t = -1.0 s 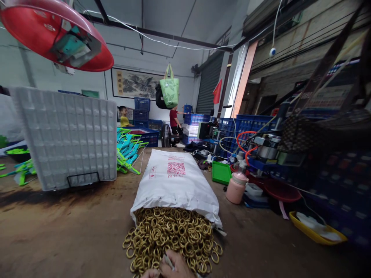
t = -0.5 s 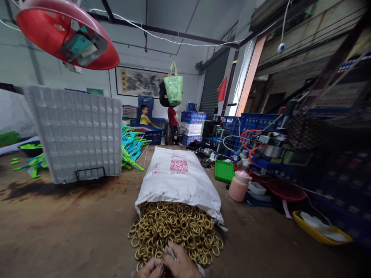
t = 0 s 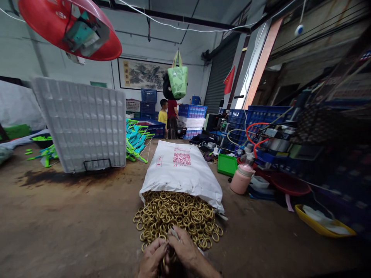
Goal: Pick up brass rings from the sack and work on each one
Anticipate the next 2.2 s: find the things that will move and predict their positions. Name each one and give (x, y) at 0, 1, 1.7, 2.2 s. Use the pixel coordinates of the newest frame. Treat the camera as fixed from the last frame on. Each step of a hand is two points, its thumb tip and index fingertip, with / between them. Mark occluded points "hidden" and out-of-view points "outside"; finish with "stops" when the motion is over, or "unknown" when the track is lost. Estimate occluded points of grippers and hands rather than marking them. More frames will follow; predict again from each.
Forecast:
small metal trimming blade: (173, 233) (177, 248) (183, 246) (179, 260)
brass ring: hidden (172, 247) (178, 259) (174, 258)
left hand: (168, 242)/(167, 254) (172, 242)/(171, 253) (177, 257)/(175, 270) (174, 258)/(172, 268)
right hand: (169, 237)/(172, 243) (182, 254)/(176, 256) (186, 249)/(181, 252) (186, 268)/(176, 263)

